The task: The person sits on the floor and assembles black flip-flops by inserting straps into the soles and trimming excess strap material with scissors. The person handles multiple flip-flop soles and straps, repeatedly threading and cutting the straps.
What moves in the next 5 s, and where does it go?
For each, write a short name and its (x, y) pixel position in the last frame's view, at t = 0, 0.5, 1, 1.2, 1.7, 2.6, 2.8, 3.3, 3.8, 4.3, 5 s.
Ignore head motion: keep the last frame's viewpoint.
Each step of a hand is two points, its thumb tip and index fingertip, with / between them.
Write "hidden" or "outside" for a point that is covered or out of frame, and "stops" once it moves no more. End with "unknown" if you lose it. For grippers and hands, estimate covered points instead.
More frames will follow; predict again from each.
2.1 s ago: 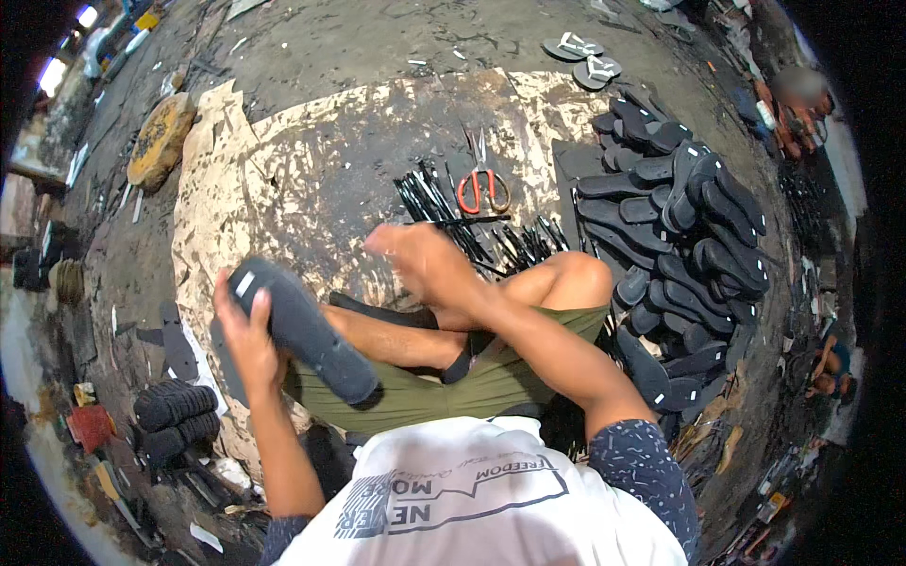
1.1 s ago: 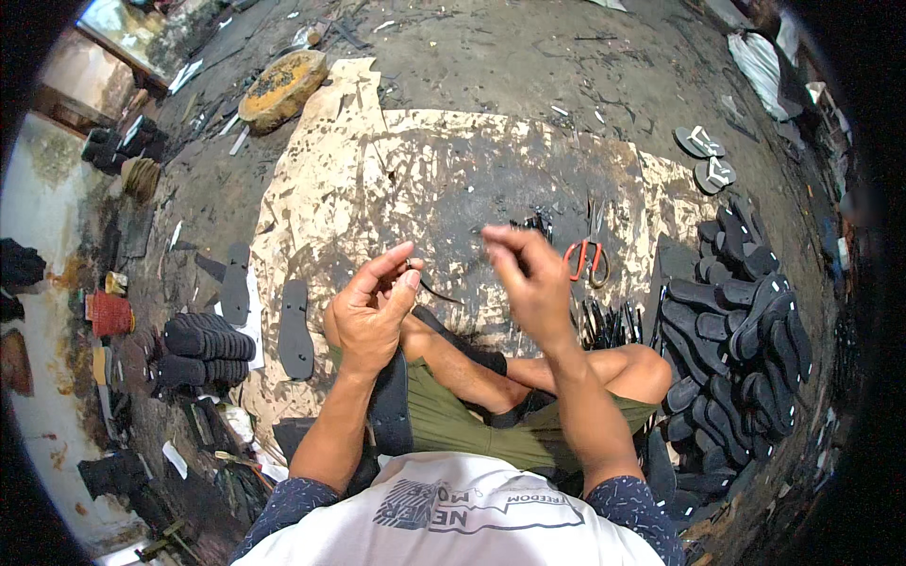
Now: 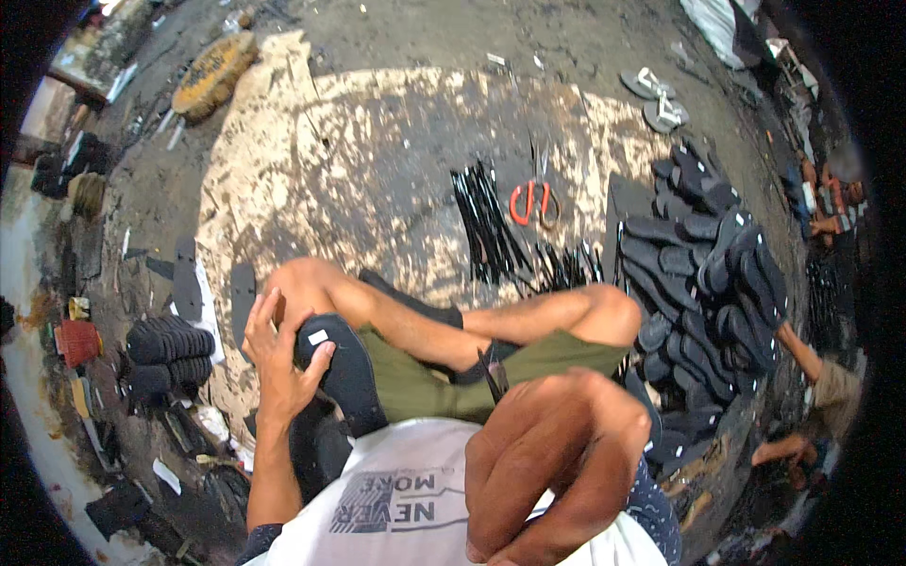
black flip-flop sole: (341, 371) (377, 304) (393, 268) (404, 252) (415, 243) (419, 241) (422, 244) (411, 252) (407, 248) (459, 233) (424, 290)
thin black strap: (490, 374) hidden hidden hidden hidden hidden hidden (431, 264) (441, 252) (492, 225) (422, 264)
thin black strap: (500, 375) hidden hidden hidden hidden hidden hidden hidden (444, 257) (517, 282) (490, 268)
left hand: (323, 347)/(301, 309) (347, 294)/(343, 262) (389, 287)/(382, 248) (400, 286)/(390, 230) (412, 278)/(398, 225) (417, 262)/(405, 211) (421, 267)/(411, 215) (398, 261)/(395, 233) (398, 261)/(379, 222) (367, 243)/(353, 212) (408, 235)/(414, 191)
right hand: outside (462, 447)/(451, 430) (411, 295)/(421, 285) (415, 278)/(433, 269) (440, 269)/(448, 252) (429, 261)/(441, 250) (432, 256)/(446, 249) (433, 267)/(440, 246) (446, 265)/(454, 245) (458, 251)/(451, 251) (446, 292)/(442, 277)

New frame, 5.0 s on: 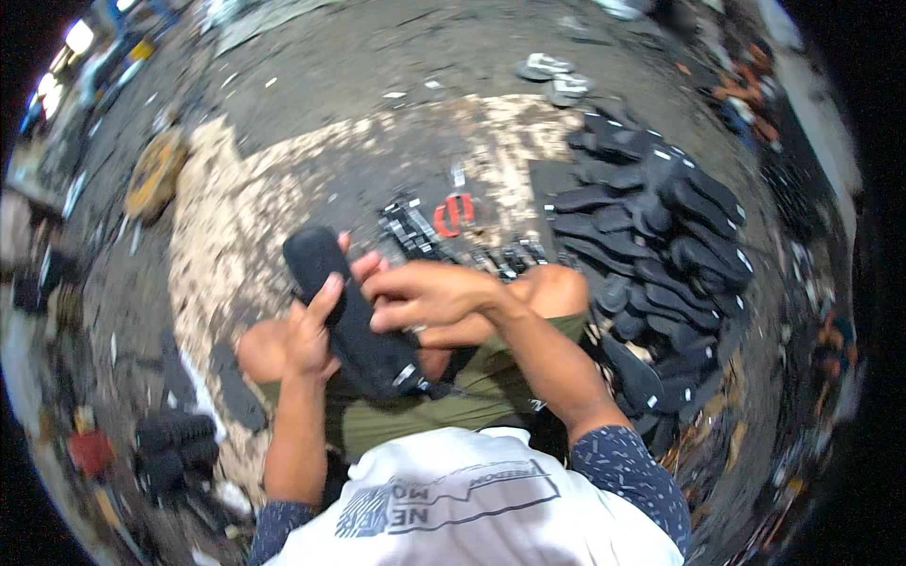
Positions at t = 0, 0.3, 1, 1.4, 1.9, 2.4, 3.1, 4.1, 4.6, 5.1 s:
black flip-flop sole: (354, 318) (325, 296) (328, 291) (327, 289) (345, 289) (370, 295) (309, 299) (196, 371) stops
thin black strap: (355, 299) (331, 323) (303, 325) (305, 326) (330, 314) (355, 301) (331, 312) hidden hidden hidden
thin black strap: (411, 283) (393, 280) (339, 282) (343, 290) (352, 297) (388, 338) hidden hidden hidden hidden
thin black strap: hidden hidden hidden hidden hidden hidden hidden hidden (312, 292) (334, 286)
thin black strap: hidden hidden hidden hidden hidden hidden hidden hidden (408, 236) (385, 215)
left hand: (326, 276)/(329, 239) (298, 271)/(297, 249) (336, 295)/(327, 274) (337, 294)/(327, 274) (348, 296)/(334, 276) (353, 310)/(349, 277) (293, 327)/(271, 305) (274, 377)/(232, 350) (295, 285)/(298, 266) (300, 284)/(301, 271)
right hand: (381, 317)/(377, 305) (388, 274)/(407, 249) (350, 280)/(355, 269) (346, 284)/(353, 272) (352, 287)/(358, 274) (364, 298)/(374, 290) (359, 288)/(365, 268) (432, 224)/(436, 218) (391, 223)/(396, 217) (386, 211)/(383, 195)

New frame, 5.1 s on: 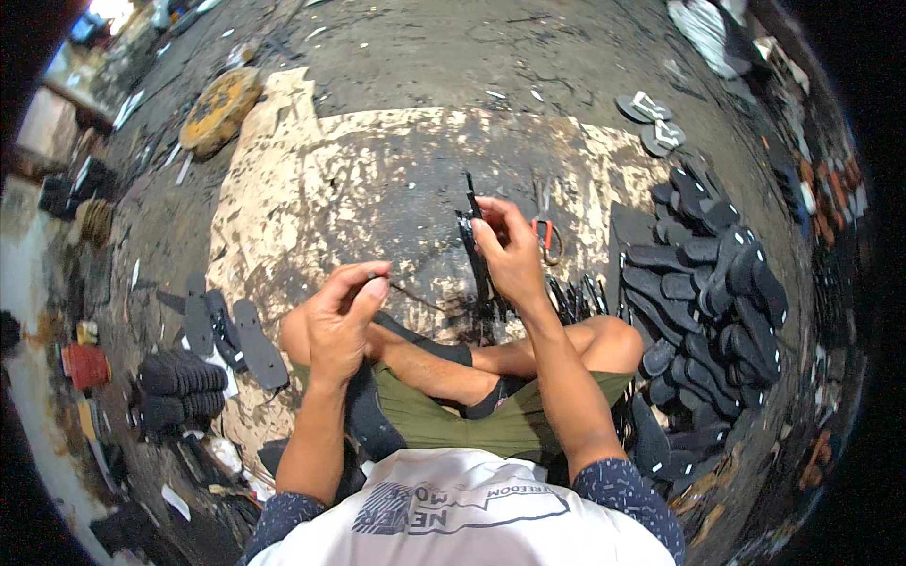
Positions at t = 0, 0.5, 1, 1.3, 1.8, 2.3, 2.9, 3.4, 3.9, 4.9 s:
black flip-flop sole: (371, 413) (371, 413) (371, 413) (371, 413) (371, 413) (371, 413) (371, 413) (360, 420) (371, 324) (406, 296)
thin black strap: (413, 296) (414, 290) (385, 304) (423, 317) (421, 326) (436, 324) (416, 305) (447, 429) (392, 325) (429, 299)
thin black strap: (476, 226) (433, 306) (459, 256) (405, 270) (419, 298) (437, 256) (432, 314) (457, 435) (402, 329) (438, 304)
left hand: (377, 285)/(380, 269) (407, 294)/(411, 268) (303, 270)/(300, 249) (376, 275)/(379, 251) (389, 293)/(395, 274) (396, 299)/(379, 250) (401, 310)/(393, 277) (357, 406)/(329, 369) (371, 320)/(367, 310) (411, 310)/(396, 263)
right hand: (478, 223)/(478, 205) (448, 302)/(429, 284) (474, 270)/(474, 255) (438, 286)/(424, 261) (468, 263)/(453, 236) (445, 283)/(442, 257) (431, 315)/(424, 299) outside (404, 337)/(411, 322) (432, 300)/(444, 290)

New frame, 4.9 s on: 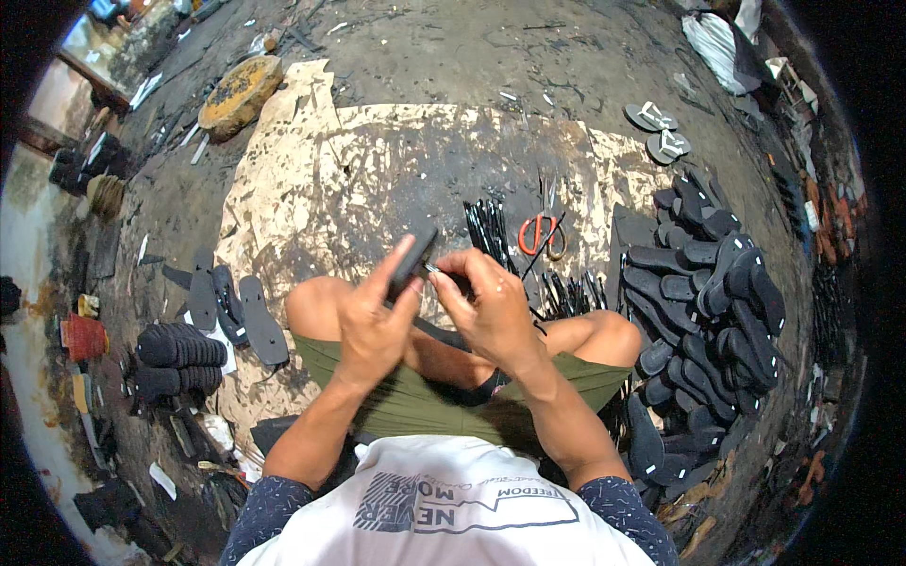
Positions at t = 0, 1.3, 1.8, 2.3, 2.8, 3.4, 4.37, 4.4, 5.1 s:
black flip-flop sole: (412, 265) (482, 262) (377, 245) (419, 277) (418, 282) (420, 294) (411, 307) (411, 306) (413, 283)
thin black strap: (433, 270) (379, 348) (369, 260) (403, 310) (409, 314) (417, 340) (397, 333) (394, 331) (426, 342)
thin black strap: (442, 276) (365, 291) (452, 261) (446, 258) (478, 299) (480, 322) (478, 342) (477, 342) (444, 302)
left hand: (416, 281)/(404, 235) (338, 258)/(352, 234) (349, 210)/(357, 198) (424, 272)/(426, 261) (407, 259)/(382, 222) (426, 273)/(427, 266) (417, 295)/(381, 236) (417, 295)/(369, 231) (426, 296)/(401, 253)
right hand: (436, 271)/(448, 262) (477, 253)/(459, 255) (490, 294)/(502, 278) (453, 261)/(456, 250) (458, 255)/(456, 244) (448, 280)/(442, 270) (454, 280)/(461, 272) (453, 279)/(460, 271) (444, 287)/(455, 270)

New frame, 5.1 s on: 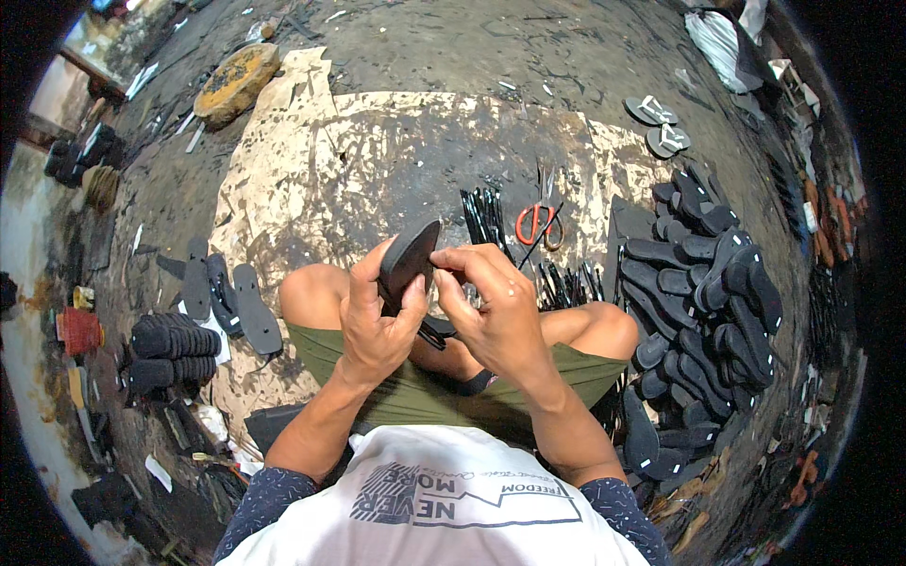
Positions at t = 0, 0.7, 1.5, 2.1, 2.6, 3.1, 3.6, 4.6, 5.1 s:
black flip-flop sole: (411, 269) (421, 247) (431, 274) (428, 246) (394, 236) (400, 269) (410, 273) (326, 189) (335, 191)
red-handled scissors: (541, 216) (541, 216) (541, 216) (541, 216) (541, 216) (541, 216) (541, 216) (542, 226) (417, 278)
thin black strap: (422, 331) (425, 283) (436, 267) (435, 267) (397, 251) (411, 286) (416, 291) (291, 185) (290, 199)
thin black strap: (440, 290) (453, 314) (466, 339) (444, 309) (421, 229) (436, 256) (431, 271) (289, 163) (288, 165)
left hand: (422, 284)/(397, 240) (433, 282)/(370, 205) (423, 276)/(418, 234) (419, 275)/(409, 231) (381, 240)/(373, 213) (346, 254)/(345, 235) (354, 258)/(363, 233) (314, 181)/(325, 165) (323, 181)/(308, 168)
right hand: (441, 275)/(452, 258) (418, 293)/(428, 282) (448, 271)/(458, 268) (439, 267)/(452, 262) (461, 269)/(467, 243) (467, 320)/(451, 303) (485, 322)/(475, 316) (534, 230)/(540, 226) (403, 295)/(418, 289)

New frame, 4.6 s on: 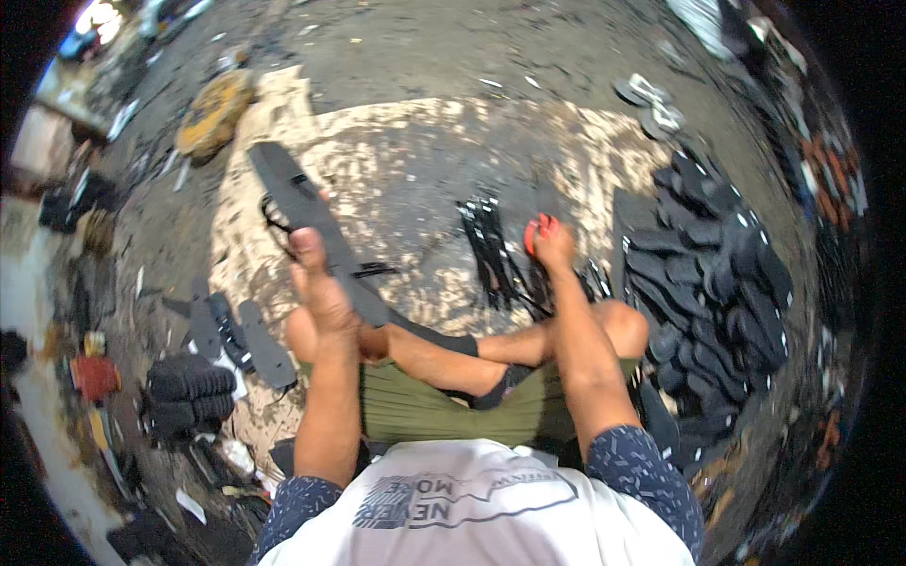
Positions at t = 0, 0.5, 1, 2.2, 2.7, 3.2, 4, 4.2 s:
black flip-flop sole: (314, 231) (327, 228) (234, 335) (240, 322) stops
black flip-flop sole: hidden hidden hidden (379, 407) (379, 407) (379, 407) (377, 412) (378, 378)
red-handled scissors: (541, 226) (418, 312) (525, 213) stops
thin black strap: (278, 233) (279, 248) hidden (232, 316) stops
thin black strap: (272, 209) (272, 210) hidden (249, 316) stops
thin black strap: hidden hidden hidden (400, 297) (398, 306) (396, 285) (509, 414) hidden
thin black strap: hidden hidden hidden hidden (480, 211) (418, 296) (500, 433) hidden
left hand: (298, 231)/(309, 205) (308, 228)/(292, 212) (188, 314)/(161, 317) (357, 269)/(356, 249) (354, 280)/(355, 260) (401, 296)/(394, 267) (366, 398)/(348, 366) (365, 367)/(351, 340)
right hand: (533, 232)/(539, 226) (406, 331)/(421, 318) (581, 205)/(589, 196) (412, 265)/(414, 259) (475, 205)/(475, 198) (438, 304)/(420, 286) outside/(525, 561) (457, 465)/(453, 446)

